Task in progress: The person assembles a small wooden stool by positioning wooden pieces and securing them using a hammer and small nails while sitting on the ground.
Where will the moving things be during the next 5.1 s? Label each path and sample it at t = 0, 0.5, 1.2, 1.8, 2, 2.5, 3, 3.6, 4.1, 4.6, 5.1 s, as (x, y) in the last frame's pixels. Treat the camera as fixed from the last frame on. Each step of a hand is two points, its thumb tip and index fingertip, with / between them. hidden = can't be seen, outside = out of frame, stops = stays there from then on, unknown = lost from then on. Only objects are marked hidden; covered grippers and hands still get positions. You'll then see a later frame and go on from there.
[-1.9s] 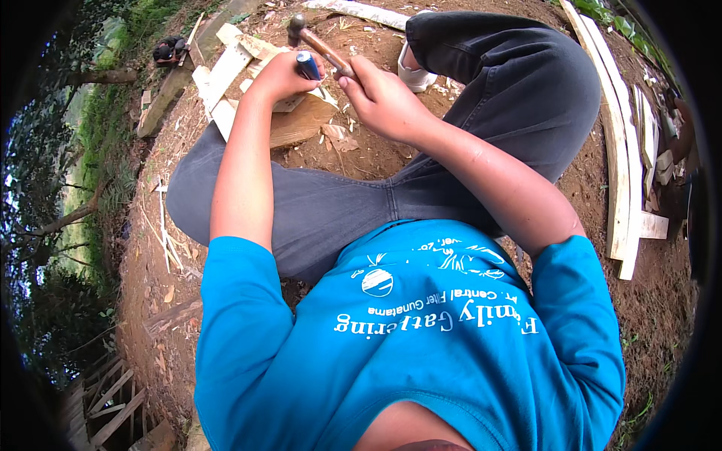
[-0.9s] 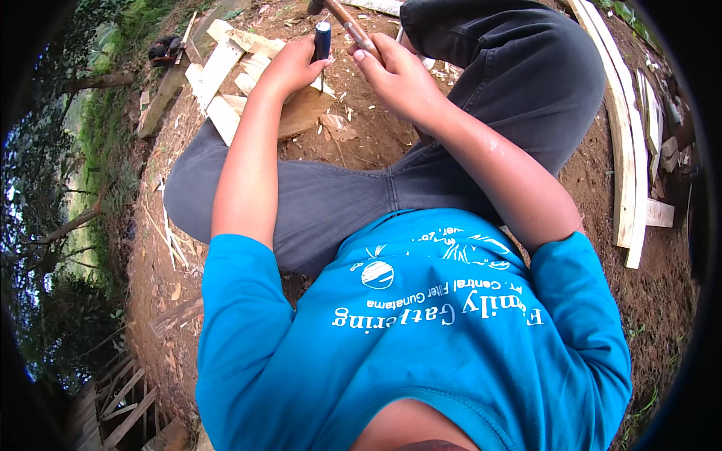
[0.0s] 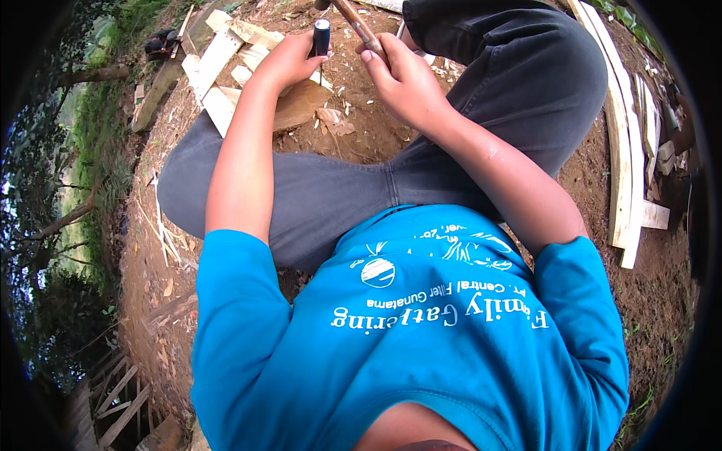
hammer with wooden handle: (360, 27) (356, 38) (363, 31) (360, 37) (375, 32) (376, 36) (412, 115) (421, 31) outside outside (471, 15)
chisel with blue handle: (320, 48) (327, 57) (319, 43) (316, 48) (320, 47) (314, 41) (358, 69) (380, 50) (369, 7) outside (385, 4)
small wooden stool: (248, 73) (248, 73) (248, 73) (248, 73) (248, 73) (248, 73) (248, 73) (254, 78) (261, 75) stops
left hand: (329, 57)/(323, 46) (329, 65)/(322, 53) (321, 50)/(315, 39) (319, 56)/(318, 45) (319, 56)/(314, 52) (317, 32)/(310, 30) (357, 63)/(362, 50) (224, 51)/(216, 45) (255, 114)/(239, 109) (270, 108)/(255, 104) (288, 99)/(269, 88)
right hand: (364, 56)/(376, 58) (357, 62)/(370, 66) (359, 43)/(364, 43) (363, 45)/(368, 42) (363, 37)/(367, 33) (361, 41)/(362, 41) (363, 30)/(387, 12) (377, 31)/(387, 22) outside outside outside

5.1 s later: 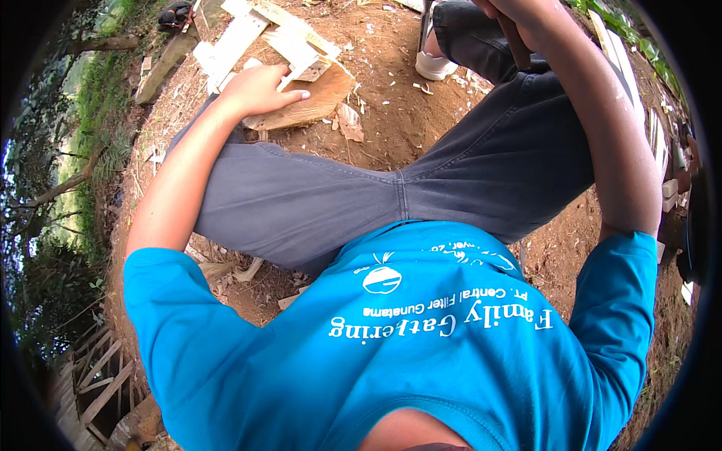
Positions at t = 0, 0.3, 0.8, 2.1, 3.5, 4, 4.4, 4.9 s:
hammer with wooden handle: (516, 43) (516, 33) (533, 20) (531, 30) (462, 69) (445, 69) stops
chisel with blue handle: (428, 14) outside outside (441, 19) (370, 45) (362, 50) (365, 46) (363, 64)
small wooden stool: (276, 62) (282, 56) (303, 46) (315, 70) (288, 92) (272, 105) stops
left hand: (303, 94)/(283, 80) (279, 57)/(275, 41) (220, 41)/(235, 35) (313, 140)/(352, 75) (351, 20)/(326, 32) (380, 27)/(379, 10) (380, 23)/(372, 3) (378, 29)/(372, 4)

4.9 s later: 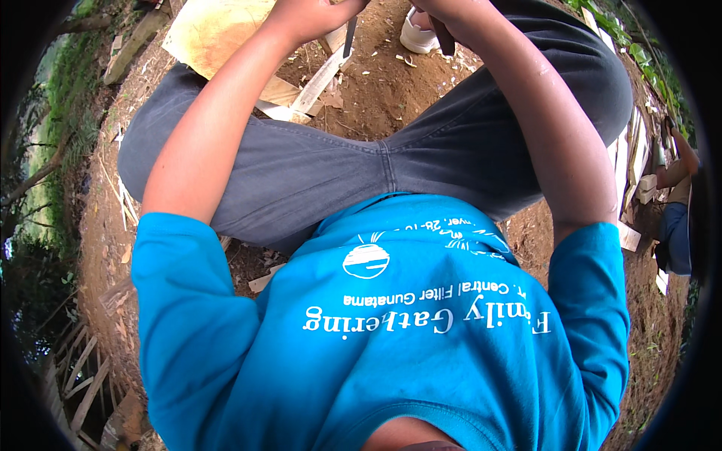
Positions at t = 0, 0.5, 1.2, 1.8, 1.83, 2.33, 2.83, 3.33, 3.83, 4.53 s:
hammer with wooden handle: (443, 35) (446, 34) (445, 35) outside outside outside outside (517, 2) (504, 13) (533, 8)
right hand: outside outside outside outside outside outside outside (484, 7)/(473, 5) (486, 14)/(473, 13) outside

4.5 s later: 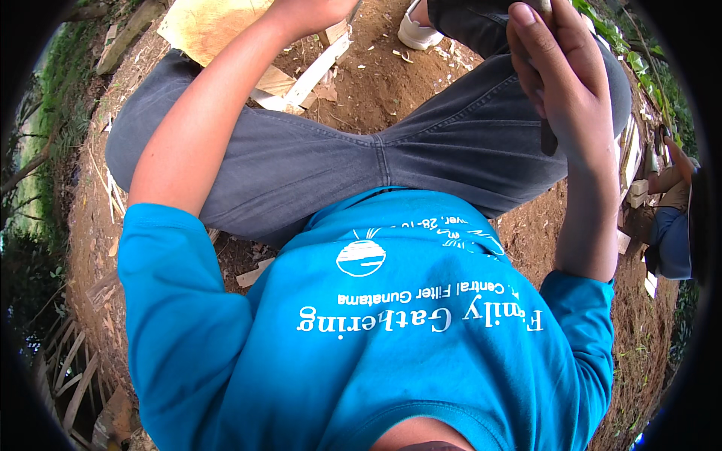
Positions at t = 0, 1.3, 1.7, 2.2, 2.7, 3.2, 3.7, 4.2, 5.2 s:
hammer with wooden handle: (541, 9) (510, 12) (535, 115) (529, 122) (534, 142) (489, 43) (462, 79) (476, 78) (504, 50)
chisel with blue handle: (354, 12) (354, 14) (355, 17) (358, 17) (360, 17) (363, 23) (381, 12) (416, 3) outside
small wooden stool: (250, 39) (250, 39) (250, 39) (250, 39) (250, 39) (250, 39) (250, 39) (261, 37) (289, 41)
left hand: outside outside outside outside outside (379, 6)/outside (377, 22)/(379, 4) outside (320, 82)/(308, 56)
right hand: outside outside outside outside (499, 10)/(486, 9) (482, 44)/(472, 34) outside outside outside

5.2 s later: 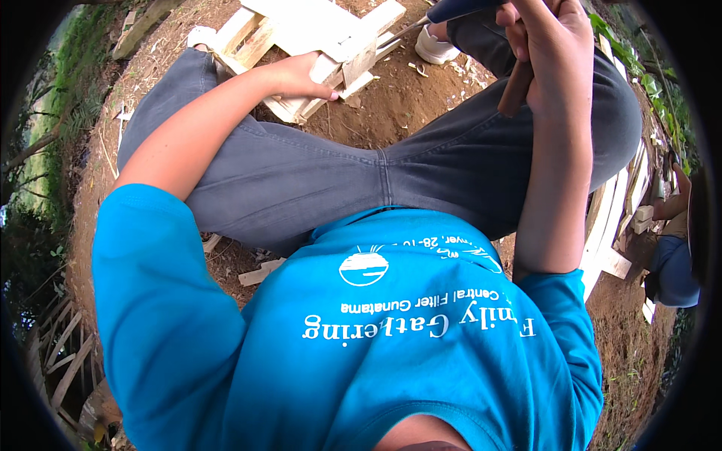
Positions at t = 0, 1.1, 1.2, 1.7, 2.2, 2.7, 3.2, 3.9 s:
hammer with wooden handle: (519, 81) outside outside outside (406, 2) (414, 4) outside outside
chisel with blue handle: (434, 16) (324, 30) (297, 34) (308, 37) (300, 46) (305, 45) (299, 59) (302, 59)
small wooden stool: (307, 47) (281, 81) stops
left hand: (334, 91)/(324, 63) outside outside outside outside outside outside outside

